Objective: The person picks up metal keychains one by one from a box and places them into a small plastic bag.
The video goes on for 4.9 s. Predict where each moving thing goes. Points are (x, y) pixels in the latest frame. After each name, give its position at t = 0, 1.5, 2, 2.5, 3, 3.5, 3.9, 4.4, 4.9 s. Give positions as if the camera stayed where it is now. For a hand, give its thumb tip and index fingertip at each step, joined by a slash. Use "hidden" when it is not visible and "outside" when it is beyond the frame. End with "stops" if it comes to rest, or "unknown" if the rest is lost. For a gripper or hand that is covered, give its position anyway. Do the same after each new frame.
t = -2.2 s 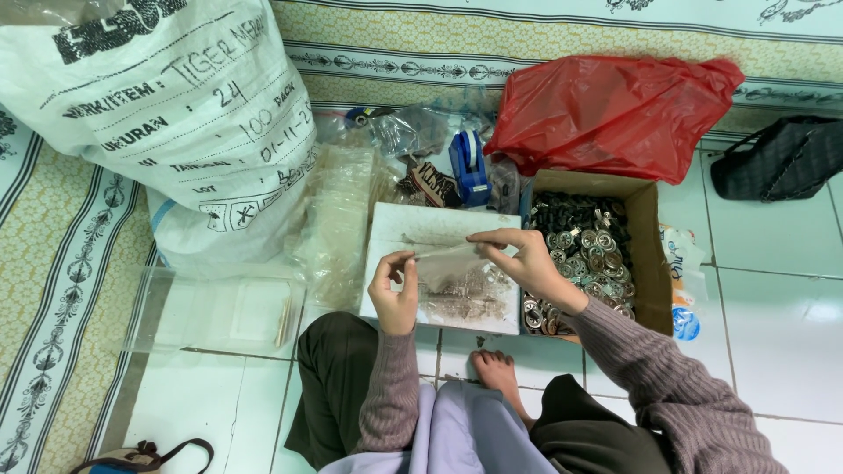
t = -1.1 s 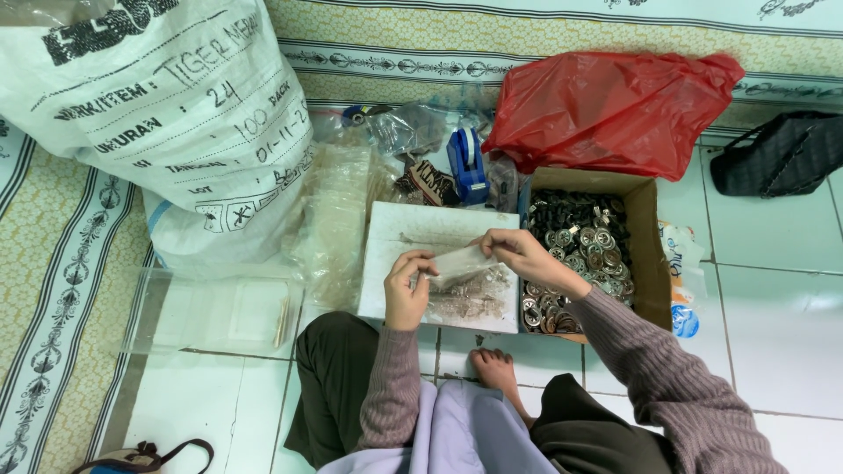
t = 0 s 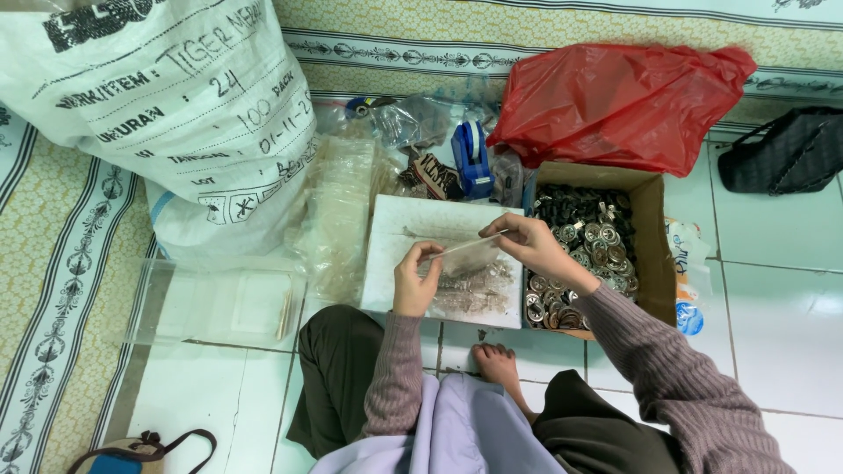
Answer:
left hand: (440, 256)/(442, 252) (445, 264)/(444, 263) (455, 266)/(450, 264) (448, 264)/(448, 260) (454, 273)/(452, 268) (449, 269)/(450, 264) (447, 270)/(452, 269) (456, 261)/(455, 249) (454, 251)/(456, 241)
right hand: (495, 240)/(483, 234) (495, 241)/(489, 238) (498, 249)/(488, 245) (492, 247)/(485, 247) (490, 268)/(485, 257) (488, 260)/(484, 257) (490, 269)/(482, 267) (486, 257)/(482, 243) (487, 251)/(483, 243)

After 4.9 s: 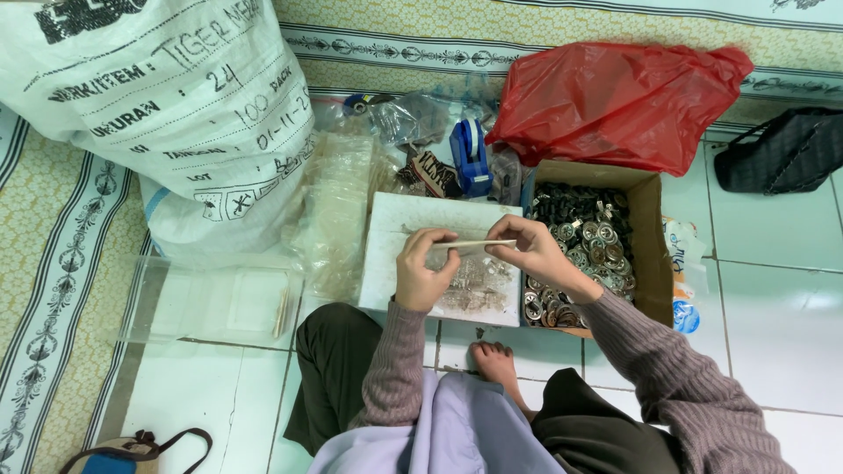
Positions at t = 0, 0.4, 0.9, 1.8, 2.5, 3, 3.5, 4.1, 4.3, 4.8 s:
left hand: (453, 249)/(455, 239) (469, 270)/(480, 261) (448, 246)/(456, 275) (470, 249)/(459, 275) (461, 250)/(459, 266) (467, 251)/(467, 246) (455, 249)/(457, 263) (450, 262)/(453, 254) (453, 258)/(457, 253) (438, 240)/(451, 248)
right hand: (486, 250)/(482, 241) (501, 258)/(500, 249) (494, 245)/(498, 253) (494, 244)/(480, 231) (490, 247)/(473, 243) (484, 257)/(477, 253) (478, 252)/(475, 253) (482, 264)/(466, 239) (481, 259)/(474, 252) (479, 256)/(473, 254)

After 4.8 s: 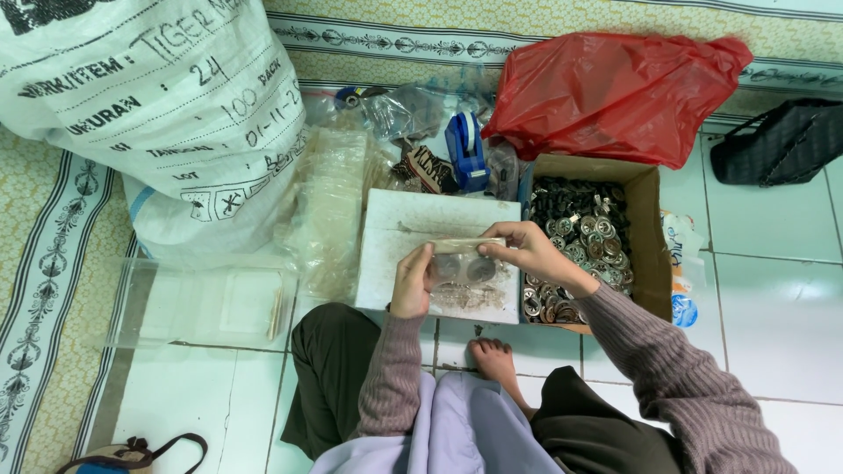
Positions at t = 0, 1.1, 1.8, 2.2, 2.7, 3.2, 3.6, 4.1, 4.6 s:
small clear plastic bag of metal keychains: (462, 265) (437, 258) (443, 247) (450, 242) stops
left hand: (434, 238)/(448, 245) (418, 272)/(394, 240) (435, 275)/(414, 248) (429, 269)/(413, 247) (430, 270)/(424, 247) (436, 266)/(419, 243) (435, 284)/(420, 249) (429, 269)/(414, 249) (429, 267)/(414, 247)
right hand: (476, 253)/(470, 251) (455, 230)/(450, 220) (409, 272)/(400, 246) (428, 262)/(414, 240) (457, 221)/(454, 195) (406, 284)/(393, 251) (413, 284)/(403, 249) (420, 275)/(411, 242) (452, 230)/(448, 205)

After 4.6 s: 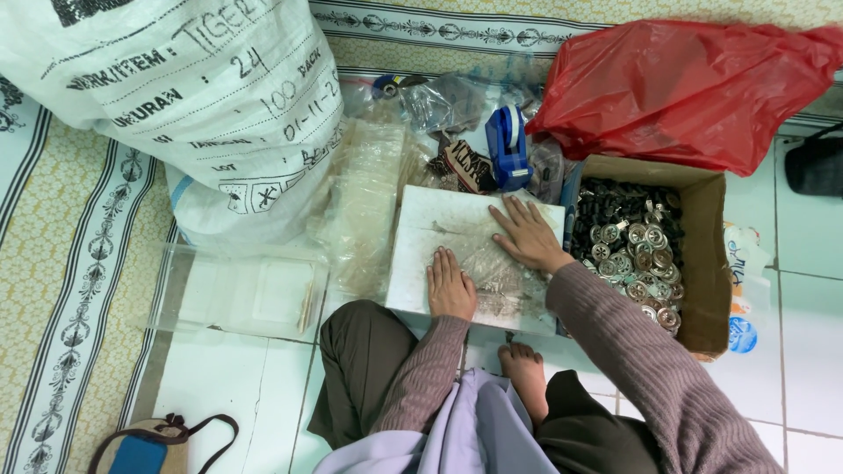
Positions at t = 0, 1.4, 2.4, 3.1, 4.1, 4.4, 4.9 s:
small clear plastic bag of metal keychains: (489, 250) (493, 246) (488, 269) stops
left hand: (463, 273)/(449, 250) (536, 304)/(500, 274) (462, 233)/(474, 222) (453, 229)/(463, 224) (459, 229)/(464, 228) (454, 230)/(461, 231) (462, 238)/(461, 232)
right hand: (491, 236)/(488, 208) (510, 198)/(511, 182) (512, 234)/(507, 228) (526, 228)/(515, 231) (520, 234)/(513, 227) (523, 232)/(511, 229) (517, 239)/(507, 235)

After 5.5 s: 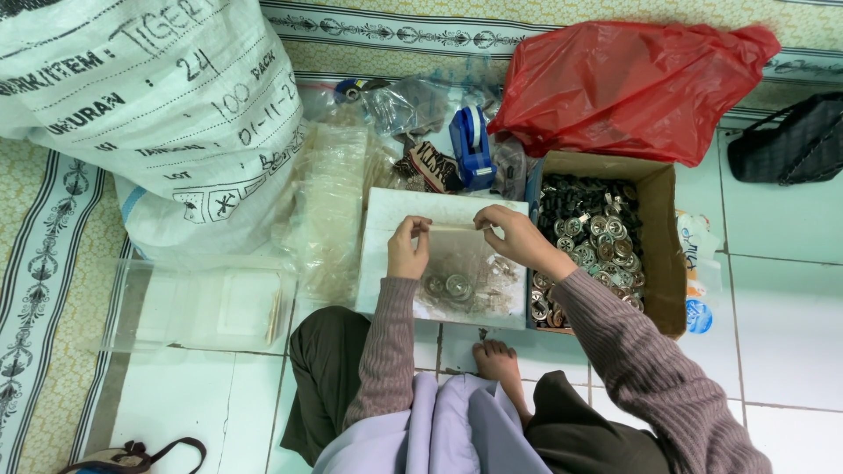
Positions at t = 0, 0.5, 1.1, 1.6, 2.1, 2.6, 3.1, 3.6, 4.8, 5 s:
left hand: (423, 231)/(428, 230) (429, 240)/(431, 234) (426, 236)/(431, 229) (424, 239)/(434, 239) (434, 243)/(433, 231) (428, 246)/(433, 241) (439, 255)/(437, 246) (435, 251)/(433, 244) (432, 248)/(438, 232) (434, 249)/(435, 230)
right hand: (486, 231)/(476, 226) (487, 237)/(476, 233) (486, 238)/(478, 236) (487, 237)/(480, 238) (483, 243)/(477, 237) (482, 248)/(469, 242) (479, 256)/(472, 251) (481, 252)/(473, 245) (477, 257)/(470, 251) (479, 253)/(471, 254)

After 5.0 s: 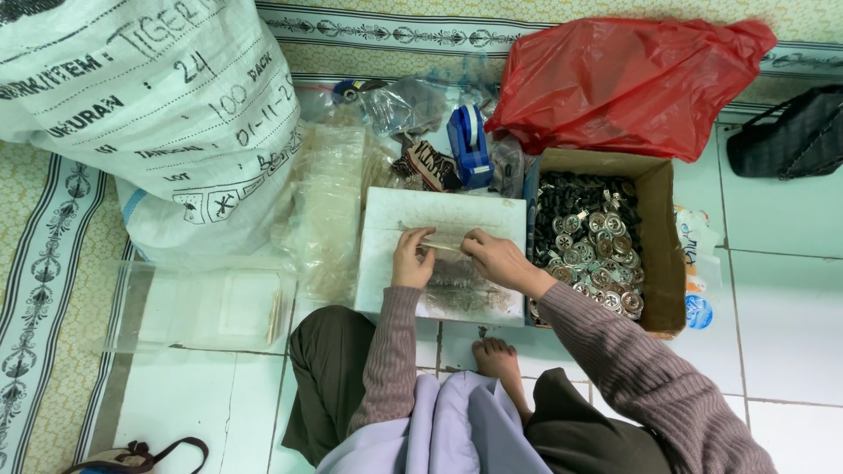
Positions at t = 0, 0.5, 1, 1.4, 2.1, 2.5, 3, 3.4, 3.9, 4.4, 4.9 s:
small clear plastic bag of metal keychains: (450, 266) (451, 265) (455, 263) (455, 261) (454, 258) (448, 263) (451, 258) (443, 252) (446, 252) (448, 249) (454, 243)
left hand: (432, 249)/(433, 230) (433, 243)/(434, 237) (445, 246)/(445, 230) (451, 237)/(445, 230) (447, 238)/(444, 246) (442, 246)/(444, 243) (447, 247)/(447, 231) (431, 235)/(436, 220) (427, 229)/(430, 224) (423, 228)/(427, 224) (419, 233)/(429, 216)
right hand: (476, 252)/(468, 253) (473, 258)/(470, 253) (471, 249)/(468, 239) (468, 250)/(466, 238) (467, 234)/(463, 229) (465, 239)/(464, 249) (475, 242)/(462, 225) (467, 234)/(458, 230) (462, 230)/(453, 228) (464, 229)/(455, 225) (479, 215)/(461, 218)

